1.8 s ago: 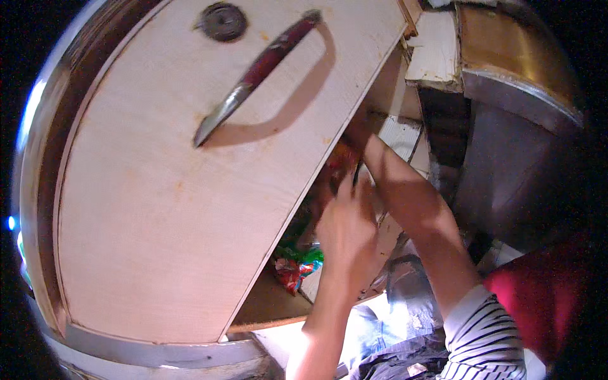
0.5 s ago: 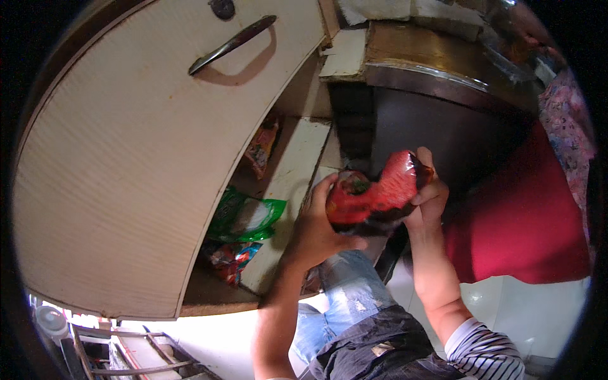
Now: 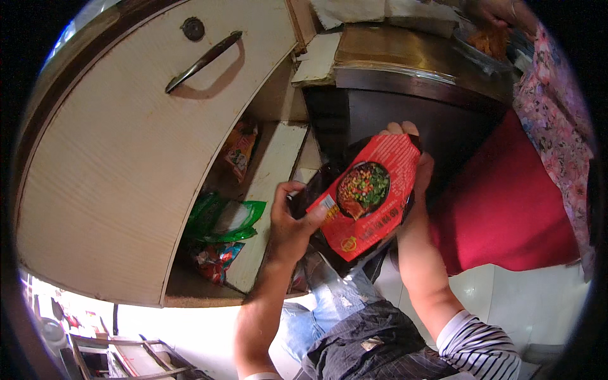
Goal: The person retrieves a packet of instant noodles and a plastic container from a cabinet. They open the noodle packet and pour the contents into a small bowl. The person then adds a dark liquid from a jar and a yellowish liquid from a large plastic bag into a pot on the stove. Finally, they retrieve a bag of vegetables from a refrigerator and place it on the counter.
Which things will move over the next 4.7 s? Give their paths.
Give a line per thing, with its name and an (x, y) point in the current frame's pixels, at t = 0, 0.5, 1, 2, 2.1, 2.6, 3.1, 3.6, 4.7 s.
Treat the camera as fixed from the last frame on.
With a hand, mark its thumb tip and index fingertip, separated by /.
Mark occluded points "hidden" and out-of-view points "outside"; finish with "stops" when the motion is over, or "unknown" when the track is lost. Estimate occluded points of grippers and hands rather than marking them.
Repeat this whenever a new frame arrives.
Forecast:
red-labelled sauce pouch: (359, 201) (348, 195) (310, 237) (273, 247) (273, 247) (295, 249) (274, 270) (266, 303) (264, 319)
stack of white lidded plastic containers: hidden hidden (331, 232) (336, 232) (336, 232) (347, 219) (356, 189) (361, 163) (308, 152)
left hand: (324, 207)/(303, 188) (305, 192)/(293, 192) (293, 200)/(283, 196) (237, 220)/(251, 205) (237, 221)/(251, 205) (229, 239)/(244, 221) (211, 249)/(230, 225) (194, 281)/(212, 253) (193, 298)/(216, 273)
right hand: (415, 158)/(415, 149) (404, 167)/(399, 135) (344, 249)/(354, 250) (346, 255)/(351, 251) (347, 254)/(351, 250) (364, 245)/(370, 233) (394, 230)/(391, 213) (415, 205)/(404, 194) (377, 158)/(362, 156)

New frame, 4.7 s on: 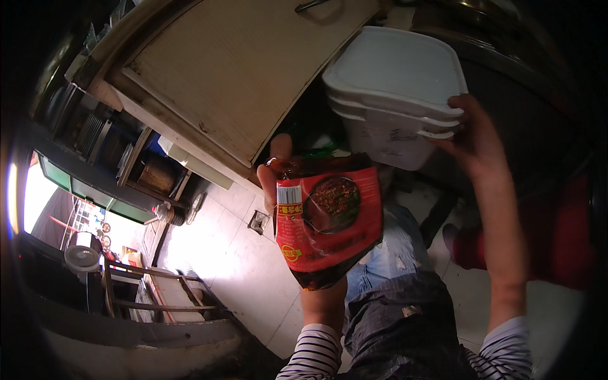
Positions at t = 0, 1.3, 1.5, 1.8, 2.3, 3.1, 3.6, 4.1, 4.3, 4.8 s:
red-labelled sauce pouch: (328, 217) (326, 205) (319, 203) (326, 208) (75, 216) (30, 232) (47, 202) (57, 198) (57, 193) (60, 190)
stack of white lidded plastic containers: (395, 93) (346, 99) (339, 105) hidden hidden hidden hidden hidden hidden hidden
left hand: (263, 175)/(295, 155) (293, 182)/(311, 169) (303, 189)/(316, 179) (327, 161)/(336, 159) (148, 39)/(203, 35) (31, 265)/(42, 254) (44, 228)/(47, 229) (49, 221)/(52, 221) (51, 219)/(55, 217) (59, 215)/(63, 211)
right hand: (457, 97)/(444, 100) (341, 62)/(334, 68) (345, 85)/(338, 89) (370, 218)/(348, 203) unknown

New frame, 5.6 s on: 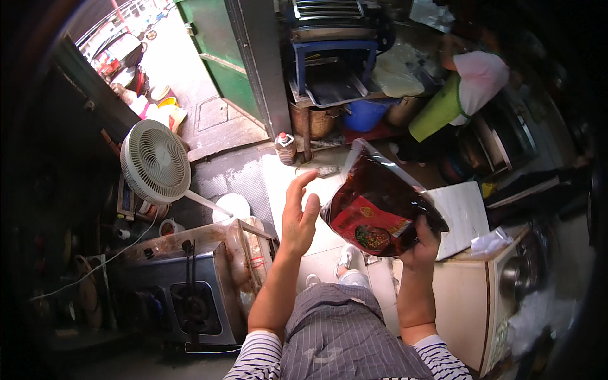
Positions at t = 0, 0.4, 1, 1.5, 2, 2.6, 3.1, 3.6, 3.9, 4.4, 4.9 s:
red-labelled sauce pouch: (378, 207) (341, 139) (225, 67) (149, 62) (101, 105) (70, 174) (69, 191) (72, 190) (69, 195) (66, 213) (57, 221)
cream-coloured cup: hidden hidden hidden hidden hidden (85, 291) (85, 291) (93, 302) (96, 306) (75, 267) (63, 231)
left hand: (319, 194)/(316, 177) (303, 121)/(302, 122) (202, 59)/(196, 67) (133, 63)/(131, 68) (87, 107)/(90, 110) (70, 162)/(72, 162) (66, 234)/(69, 236) (95, 296)/(99, 298) (99, 303)/(101, 304) (84, 266)/(86, 268) (69, 235)/(68, 235)
right hand: (421, 218)/(410, 188) (387, 123)/(362, 124) (245, 38)/(242, 45) (161, 49)/(159, 56) (96, 99)/(98, 102) (81, 166)/(77, 166) (65, 179)/(67, 180) (66, 176)/(70, 173) (64, 180)/(66, 180) (61, 206)/(63, 206) (53, 216)/(56, 216)

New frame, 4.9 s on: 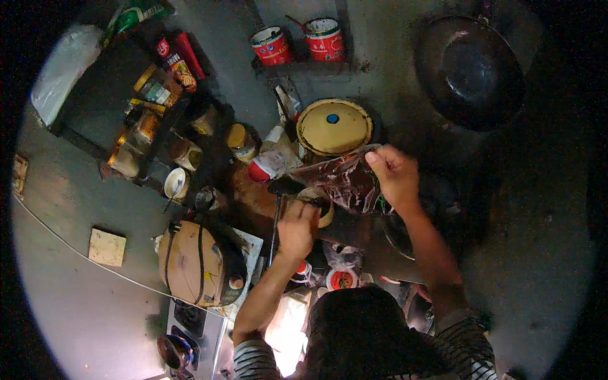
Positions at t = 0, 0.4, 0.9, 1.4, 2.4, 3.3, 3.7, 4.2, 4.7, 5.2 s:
red-labelled sauce pouch: (348, 180) (348, 200) (353, 190) (352, 177) (341, 184) (332, 209) (354, 245) (364, 271) (361, 275) (365, 178)
left hand: (314, 213)/(312, 211) (349, 152)/(344, 146) (344, 160)/(330, 158) (280, 187)/(275, 183) (318, 163)/(309, 161) (340, 160)/(346, 150) (356, 185)/(358, 179) (357, 227)/(356, 219) (354, 216)/(348, 219) (329, 127)/(321, 135)
right hand: (367, 156)/(371, 162) (360, 154)/(365, 160) (367, 146)/(365, 152) (391, 132)/(387, 137) (365, 128)/(363, 132) (355, 164)/(353, 164) (369, 177)/(361, 186) (377, 214)/(374, 217) (377, 198)/(368, 197) (401, 150)/(402, 157)

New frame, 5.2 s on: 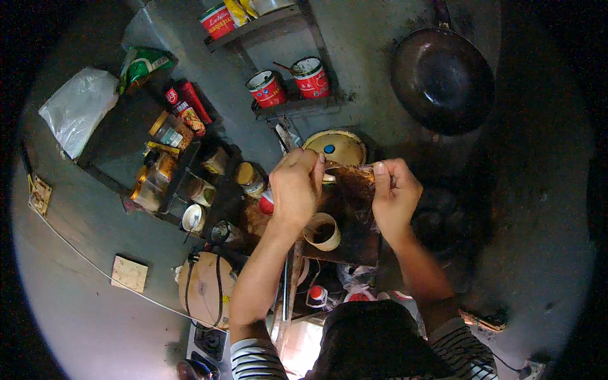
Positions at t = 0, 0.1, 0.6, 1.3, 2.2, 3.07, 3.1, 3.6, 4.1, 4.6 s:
red-labelled sauce pouch: (351, 195) (355, 194) (357, 198) (344, 201) (314, 225) (305, 222) (306, 222) (307, 214) (288, 228) (281, 256)
left hand: (317, 157)/(311, 164) (310, 155)/(305, 163) (263, 163)/(263, 163) (259, 187)/(271, 186) (272, 235)/(270, 233) (264, 247)/(258, 238) (266, 244)/(261, 236) (253, 227)/(257, 226) (236, 230)/(240, 232) (240, 250)/(246, 252)
right hand: (379, 166)/(381, 172) (383, 164)/(384, 171) (398, 177)/(395, 182) (381, 177)/(380, 183) (353, 177)/(352, 186) (336, 172)/(331, 178) (334, 172)/(331, 178) (351, 163)/(349, 170) (336, 202)/(330, 185) (312, 292)/(301, 278)

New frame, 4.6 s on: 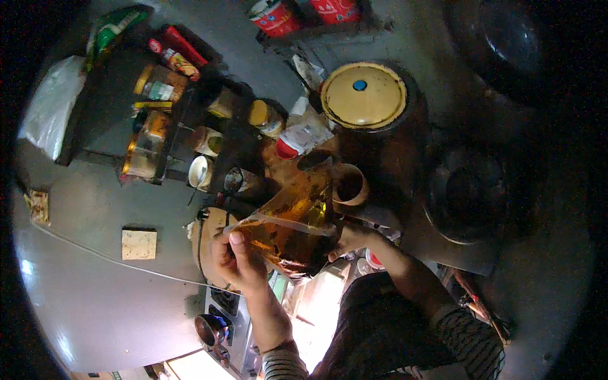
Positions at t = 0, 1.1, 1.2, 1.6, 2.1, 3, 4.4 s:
red-labelled sauce pouch: (295, 223) (313, 234) (312, 233) (313, 235) (312, 227) (310, 217) (315, 199)
left hand: (235, 235)/(243, 234) (287, 201)/(290, 208) (288, 198)/(290, 205) (292, 190)/(290, 195) (300, 183)/(300, 182) (306, 162)/(305, 163) unknown
right hand: (330, 257)/(320, 239) (331, 257)/(325, 253) (330, 257)/(325, 253) (321, 263)/(317, 258) (320, 259)/(304, 256) (316, 247)/(290, 243) (311, 219)/(282, 217)

